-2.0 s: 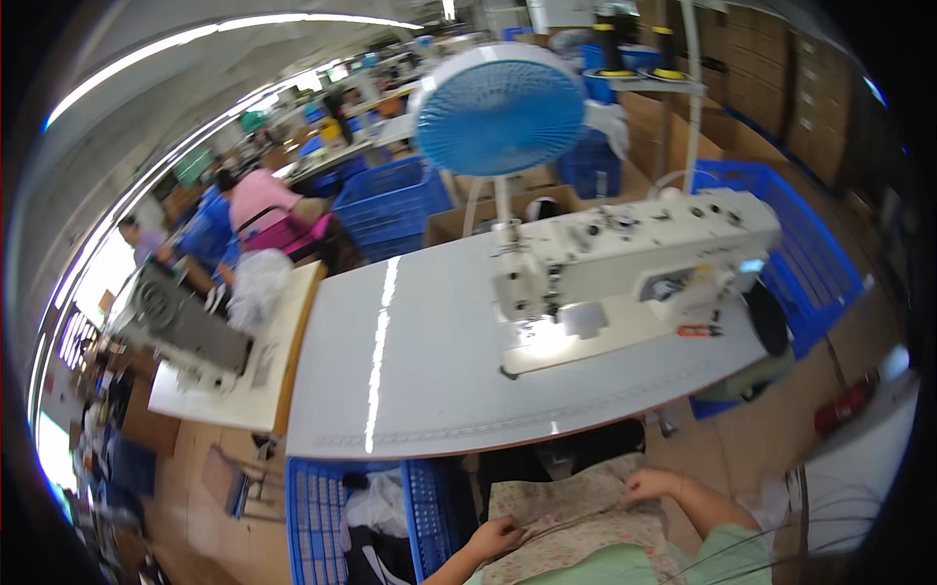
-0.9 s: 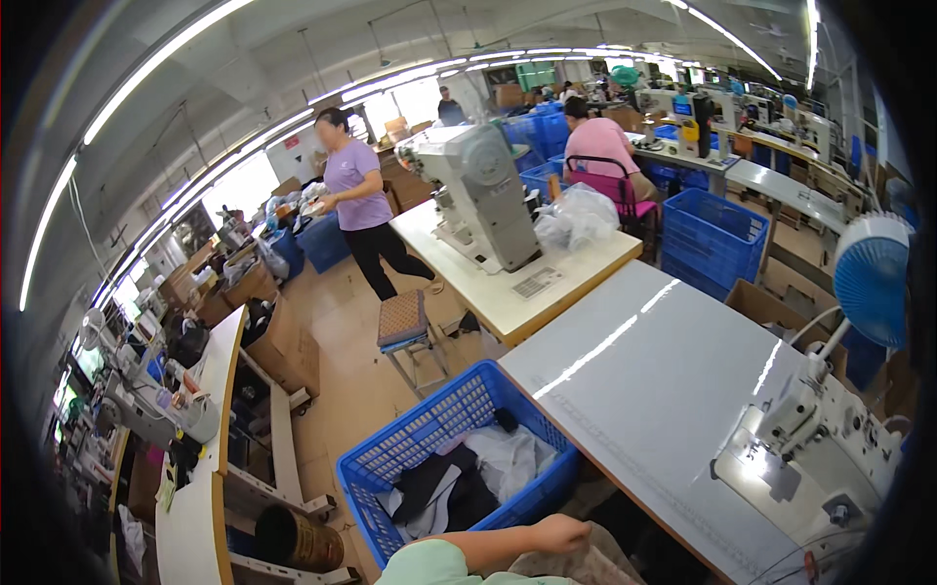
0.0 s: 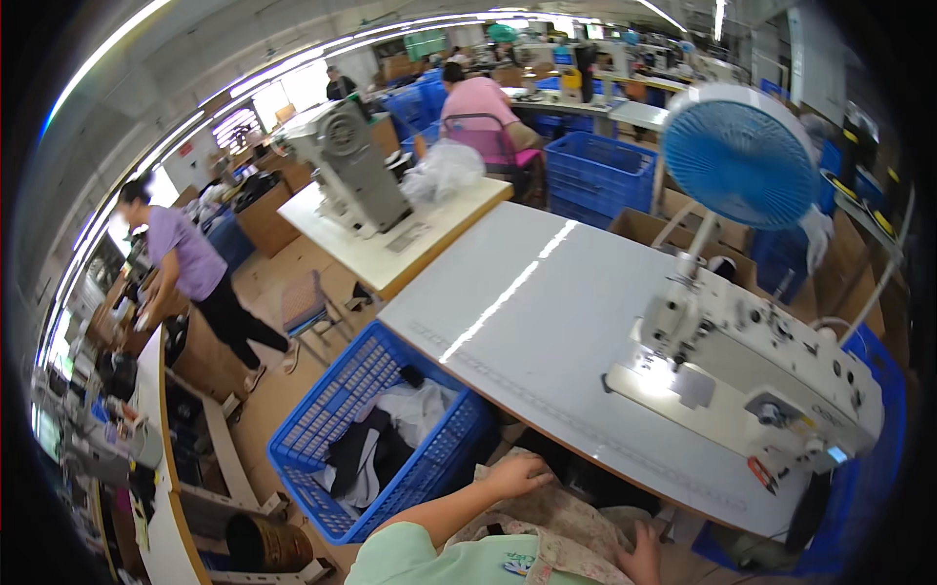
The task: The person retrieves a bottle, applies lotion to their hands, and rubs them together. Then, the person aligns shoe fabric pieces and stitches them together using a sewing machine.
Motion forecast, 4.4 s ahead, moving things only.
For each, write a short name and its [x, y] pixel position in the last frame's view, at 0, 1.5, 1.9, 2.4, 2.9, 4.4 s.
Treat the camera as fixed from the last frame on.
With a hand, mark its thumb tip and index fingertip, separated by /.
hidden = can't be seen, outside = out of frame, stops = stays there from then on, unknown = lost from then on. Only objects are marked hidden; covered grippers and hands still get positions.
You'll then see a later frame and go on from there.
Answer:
black shoe fabric piece with grey backing: hidden [376, 475] [333, 441] [255, 362] [521, 364] [527, 327]
left hand: [548, 478]/[543, 472] [365, 489]/[360, 488] [326, 463]/[323, 457] [266, 390]/[257, 371] [505, 402]/[512, 399] [629, 353]/[628, 349]
right hand: [617, 541]/[636, 521] [597, 442]/[598, 432] [594, 441]/[595, 431] [577, 446]/[583, 430] [664, 490]/[678, 474] [735, 482]/[757, 474]

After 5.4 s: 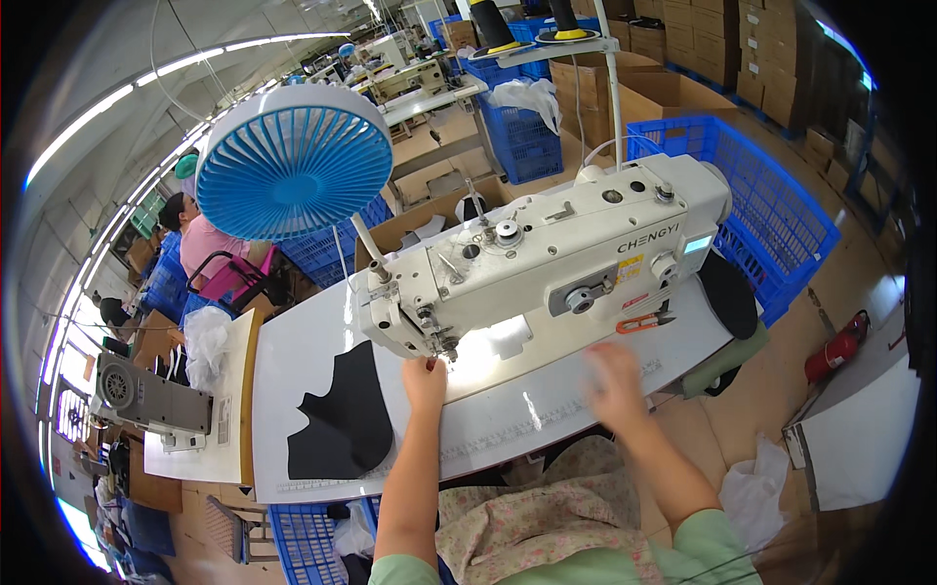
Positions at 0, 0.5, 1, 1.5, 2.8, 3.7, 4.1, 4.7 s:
black shoe fabric piece with grey backing: [343, 418] [343, 418] [343, 418] [343, 418] [343, 418] [382, 465] [398, 465] [413, 461]
right hand: [583, 380]/[590, 348] [396, 423]/[413, 362] [376, 379]/[406, 330] [400, 386]/[404, 348] [466, 378]/[466, 376] [437, 439]/[430, 430] [434, 444]/[427, 427] [437, 448]/[436, 435]

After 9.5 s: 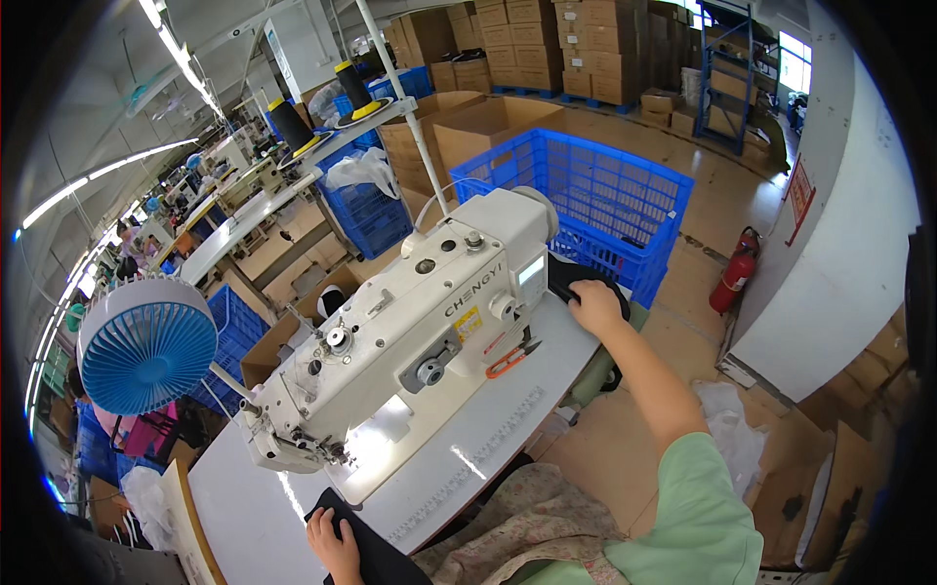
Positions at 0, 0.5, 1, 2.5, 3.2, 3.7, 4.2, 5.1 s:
black shoe fabric piece with grey backing: [366, 547] [368, 554] [380, 555] [367, 551] [332, 558] [288, 542] [263, 517] [263, 517]
left hand: [343, 525]/[329, 510] [343, 521]/[324, 504] [354, 516]/[331, 499] [345, 513]/[322, 495] [329, 527]/[289, 518] [255, 490]/[238, 479] [335, 547]/[318, 526] [546, 423]/[549, 415]
right hand: [574, 303]/[571, 289] [572, 314]/[571, 291] [588, 303]/[581, 280] [591, 302]/[584, 279] [586, 311]/[582, 286] [578, 315]/[575, 289] [567, 318]/[560, 294] [630, 417]/[632, 392]

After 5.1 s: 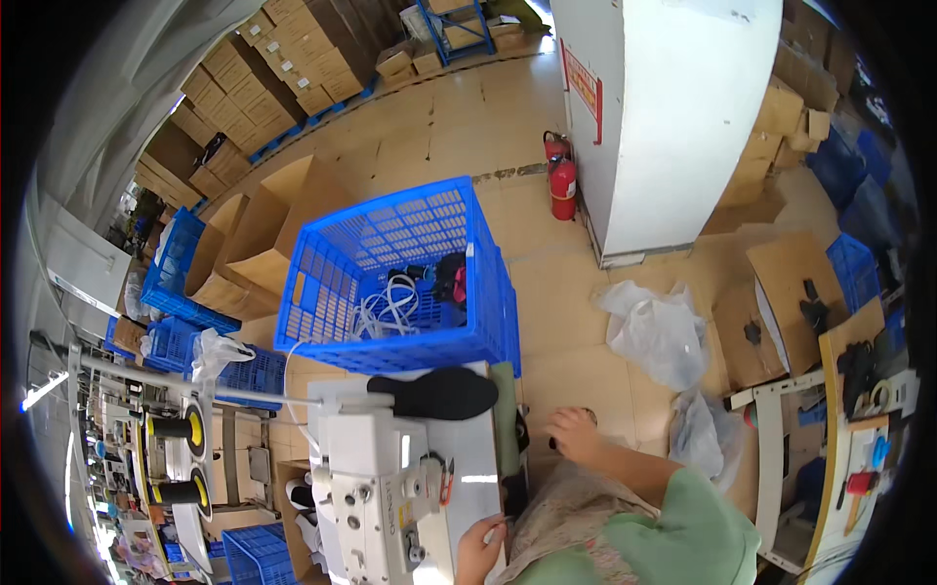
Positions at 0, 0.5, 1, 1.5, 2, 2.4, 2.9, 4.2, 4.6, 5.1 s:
left hand: [502, 524]/[500, 512] [484, 349]/[473, 332] [394, 278]/[381, 267] [381, 188]/[370, 184] [413, 229]/[396, 236] [349, 209]/[333, 221] [328, 274]/[334, 287] [244, 334]/[252, 336] [246, 316]/[253, 316] [250, 302]/[257, 300]
right hand: [556, 440]/[543, 426] [650, 312]/[644, 295] [569, 186]/[572, 185] [547, 157]/[547, 158] [345, 159]/[341, 162] [357, 180]/[356, 184] [273, 222]/[274, 226] [211, 361]/[214, 360] [221, 380]/[229, 372] [219, 384]/[219, 382]

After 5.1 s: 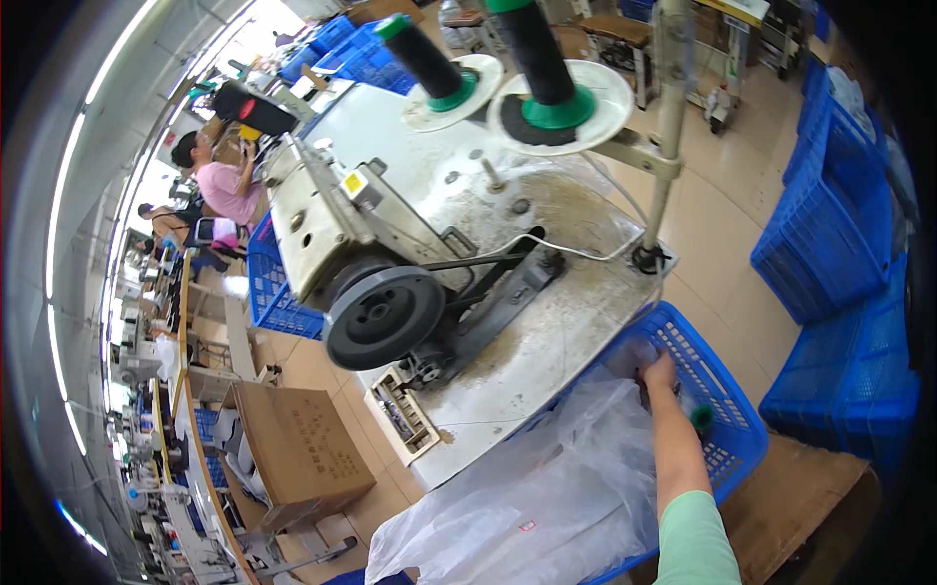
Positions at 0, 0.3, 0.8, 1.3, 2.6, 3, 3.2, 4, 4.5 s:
small white spray bottle: [646, 355] [662, 362] outside outside outside outside outside outside outside
clear plastic bottle cap: [638, 347] [652, 351] outside outside hidden outside outside hidden hidden
right hand: [642, 361]/[659, 352] [661, 367]/[670, 352] outside outside unknown

